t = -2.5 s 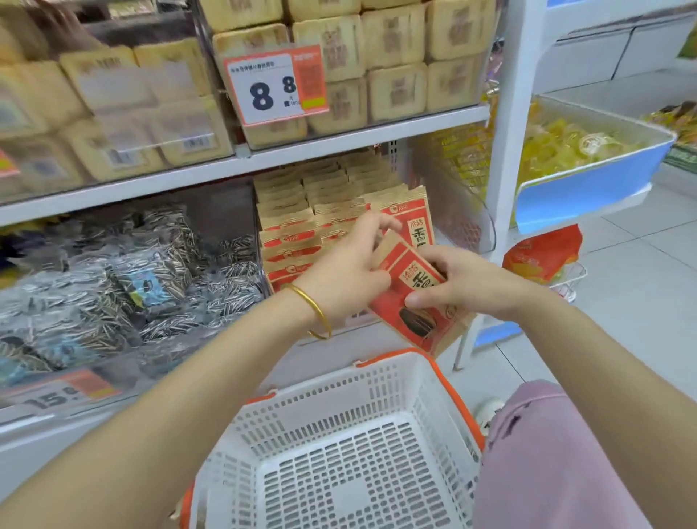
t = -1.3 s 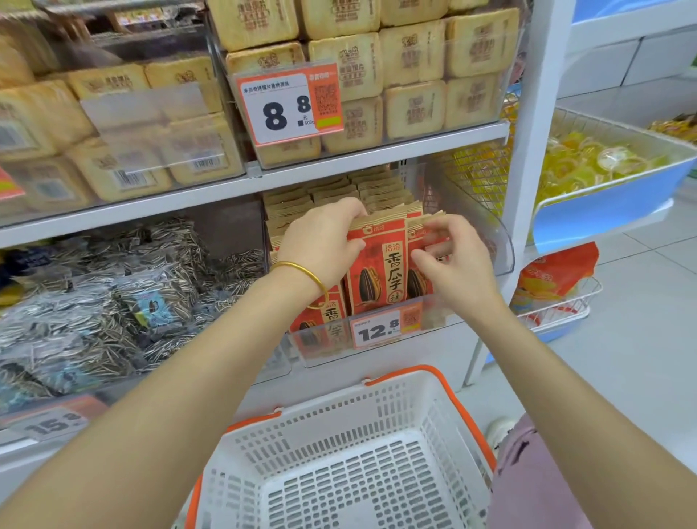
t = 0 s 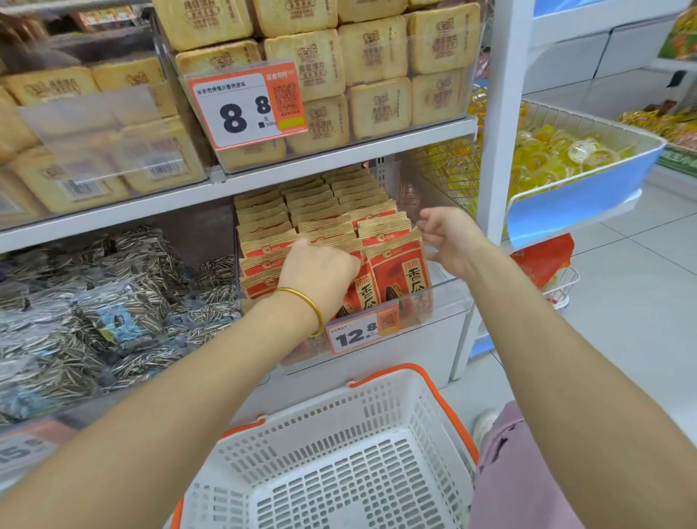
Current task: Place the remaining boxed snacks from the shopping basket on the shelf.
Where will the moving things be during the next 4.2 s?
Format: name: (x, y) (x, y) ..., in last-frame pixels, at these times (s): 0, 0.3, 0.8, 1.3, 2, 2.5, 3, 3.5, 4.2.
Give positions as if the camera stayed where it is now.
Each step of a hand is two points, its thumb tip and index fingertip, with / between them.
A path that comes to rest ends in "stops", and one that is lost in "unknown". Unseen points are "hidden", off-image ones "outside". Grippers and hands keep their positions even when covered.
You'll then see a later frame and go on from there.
red sunflower seed packet: (357, 288) (359, 285) (357, 287) (356, 286) (356, 283) (340, 281) stops
left hand: (341, 272)/(346, 276) (360, 254)/(348, 235) (339, 263)/(349, 248) (348, 257)/(339, 266) (334, 262)/(340, 252) (343, 231)/(328, 209) (341, 224)/(322, 207) (326, 213)/(305, 195) (311, 249)/(308, 226)
right hand: (422, 231)/(414, 228) (400, 211)/(395, 230) (416, 199)/(397, 230) (396, 213)/(398, 229) (409, 212)/(403, 228) (401, 205)/(387, 220) (397, 199)/(374, 226) (392, 185)/(366, 219) (421, 200)/(382, 230)

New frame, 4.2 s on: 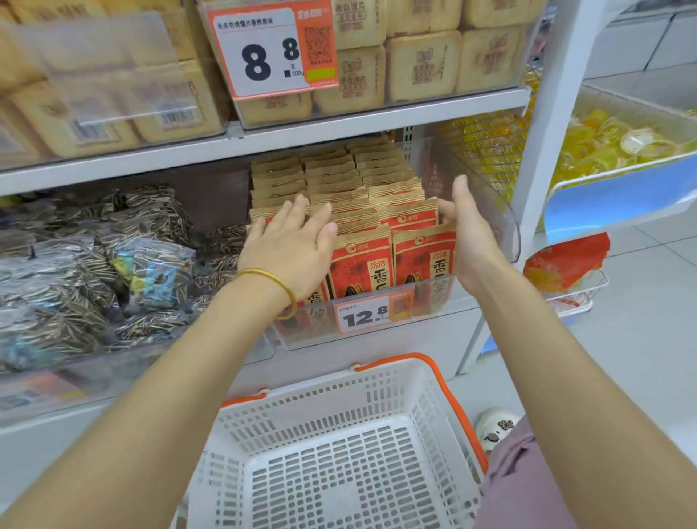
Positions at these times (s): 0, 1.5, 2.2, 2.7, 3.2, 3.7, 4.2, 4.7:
clear bin of red seed packets: (365, 240) (371, 221) (389, 217) stops
clear bin of transparent sunflower seed bags: (125, 286) (125, 286) (125, 286) (125, 286) (125, 286) (120, 291) (148, 264) (137, 269)
left hand: (331, 221)/(329, 196) (295, 276)/(296, 278) (293, 269)/(297, 224) (52, 279)/(47, 239) (39, 327)/(53, 317) (80, 344)/(94, 350) (112, 306)/(121, 312) (98, 263)/(99, 242)
right hand: (456, 178)/(408, 209) (410, 253)/(409, 247) (339, 245)/(329, 239) (153, 270)/(177, 252) (155, 292)/(177, 264) (179, 339)/(190, 335) (191, 296)/(201, 291) (156, 225)/(188, 222)

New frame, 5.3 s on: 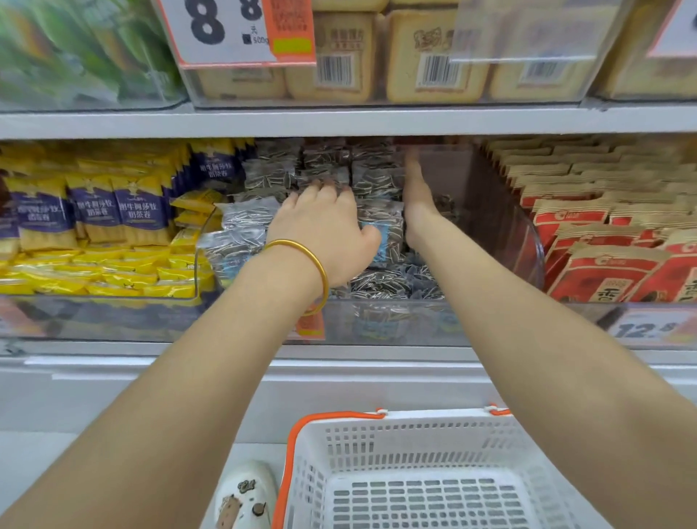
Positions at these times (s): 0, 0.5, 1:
left hand: (366, 218)/(346, 182) (359, 200)/(332, 185) (338, 203)/(324, 183)

